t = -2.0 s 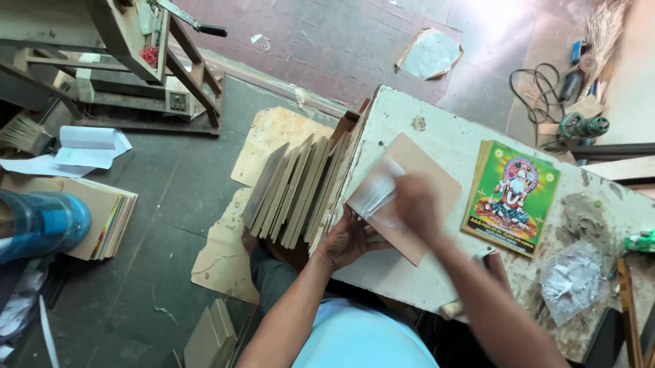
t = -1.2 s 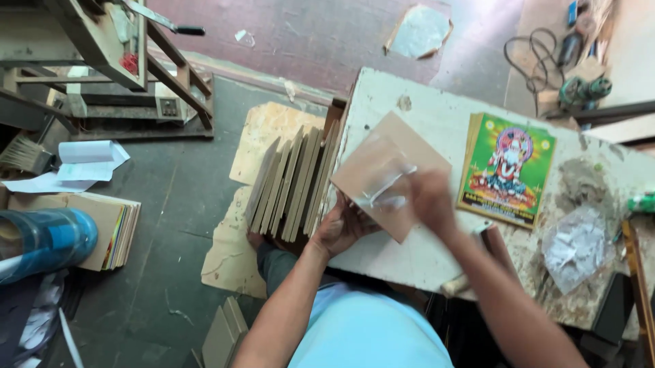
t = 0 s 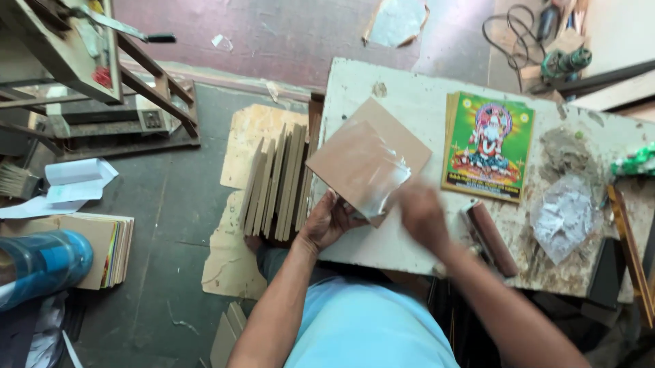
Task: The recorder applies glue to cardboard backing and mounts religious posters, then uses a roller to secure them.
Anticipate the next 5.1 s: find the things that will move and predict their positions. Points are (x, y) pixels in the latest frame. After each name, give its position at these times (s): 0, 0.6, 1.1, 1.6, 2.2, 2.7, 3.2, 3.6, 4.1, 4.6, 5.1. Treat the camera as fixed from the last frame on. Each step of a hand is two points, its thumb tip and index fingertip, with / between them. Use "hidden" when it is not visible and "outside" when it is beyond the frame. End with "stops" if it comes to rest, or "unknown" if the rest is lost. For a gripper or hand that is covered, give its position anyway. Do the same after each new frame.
brown cardboard backing board: (369, 162) (370, 163) (373, 163) (370, 163) (369, 163) (357, 186) (372, 183) (376, 187) (379, 184) (376, 182) (382, 181)
flat metal glue scraper: (394, 197) (399, 159) (365, 234) (380, 215) (432, 161) (426, 189) (361, 217) (386, 158) (347, 175) (319, 230) (374, 175)
left hand: (329, 190)/(353, 188) (333, 191)/(351, 183) (340, 194)/(351, 177) (337, 195)/(346, 177) (332, 189)/(352, 176) (321, 195)/(352, 186) stops
right hand: (406, 201)/(396, 193) (411, 172)/(402, 160) (385, 242)/(362, 231) (403, 221)/(387, 213) (442, 162)/(429, 163) (440, 186)/(429, 184) (373, 214)/(360, 210) (387, 159)/(388, 157) (356, 178)/(347, 165) (333, 226)/(310, 214) (373, 195)/(362, 177)

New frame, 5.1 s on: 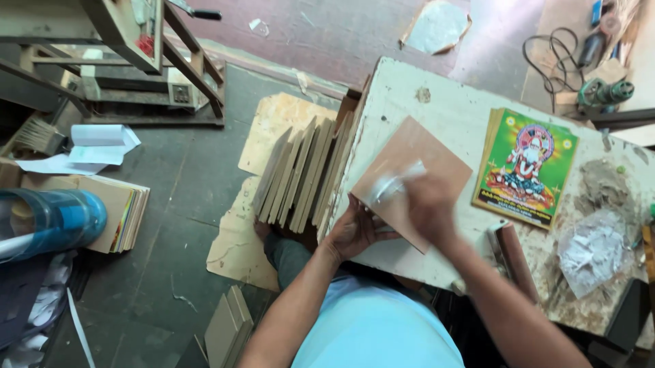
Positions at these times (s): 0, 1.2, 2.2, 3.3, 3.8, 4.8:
brown cardboard backing board: (412, 183) (402, 173) (405, 177) (407, 178) (405, 187) (406, 182)
flat metal glue scraper: (409, 176) (391, 226) (407, 253) (479, 218) (456, 147) (368, 214)
left hand: (350, 193)/(387, 194) (350, 192)/(379, 197) (361, 197)/(379, 194) (363, 198)/(389, 197) (340, 195)/(385, 198) (346, 193)/(388, 197)
right hand: (405, 195)/(397, 176) (403, 233)/(392, 217) (427, 262)/(407, 242) (474, 237)/(479, 215) (453, 151)/(455, 151) (386, 228)/(377, 213)

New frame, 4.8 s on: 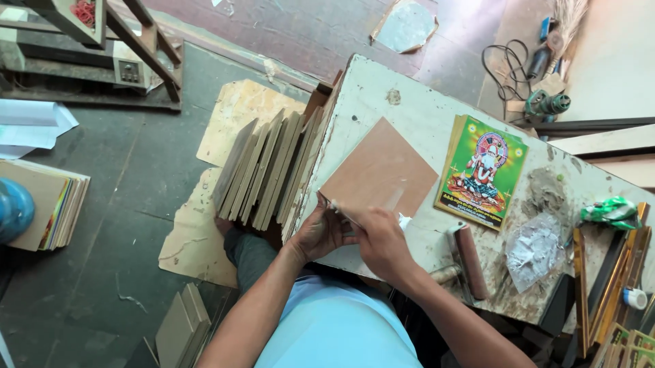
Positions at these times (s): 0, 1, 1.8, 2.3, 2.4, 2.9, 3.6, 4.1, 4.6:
brown cardboard backing board: (379, 182) (379, 179) (377, 174) (375, 173) (375, 173) (381, 172) (383, 171) (393, 171) (390, 170)
flat metal glue scraper: (340, 213) (381, 202) (402, 208) (430, 228) (448, 204) (400, 217) (569, 246) (539, 251) (539, 251)
left hand: (318, 190)/(360, 196) (330, 193)/(363, 198) (330, 197)/(362, 198) (333, 197)/(356, 193) (335, 199)/(355, 195) (342, 200)/(361, 193) (358, 214)/(361, 214) (368, 215)/(368, 215) (368, 214)/(366, 224)
right hand: (357, 227)/(349, 212) (400, 208)/(393, 201) (400, 223)/(393, 206) (429, 249)/(429, 228) (446, 220)/(448, 202) (409, 231)/(395, 217) (538, 251)/(543, 237) (479, 206)/(506, 205) (487, 215)/(499, 218)

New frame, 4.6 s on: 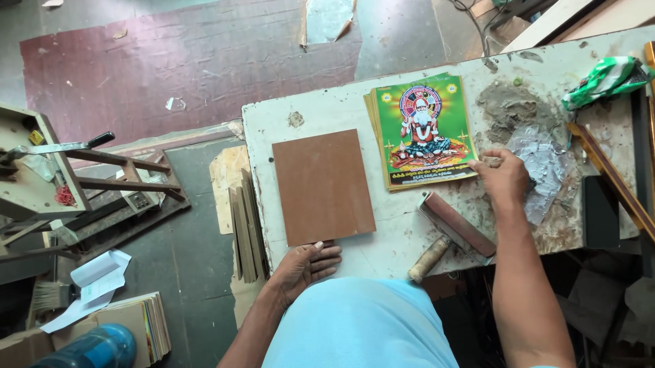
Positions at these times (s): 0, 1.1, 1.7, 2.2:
green religious poster: (425, 129) (439, 118) (317, 176) (317, 179)
left hand: (319, 241)/(331, 246) (308, 222)/(314, 219) (281, 217)/(275, 219) (279, 222)/(276, 221)
right hand: (470, 164)/(486, 159) (494, 163)/(496, 165) (369, 218)/(371, 212) (365, 211)/(369, 206)

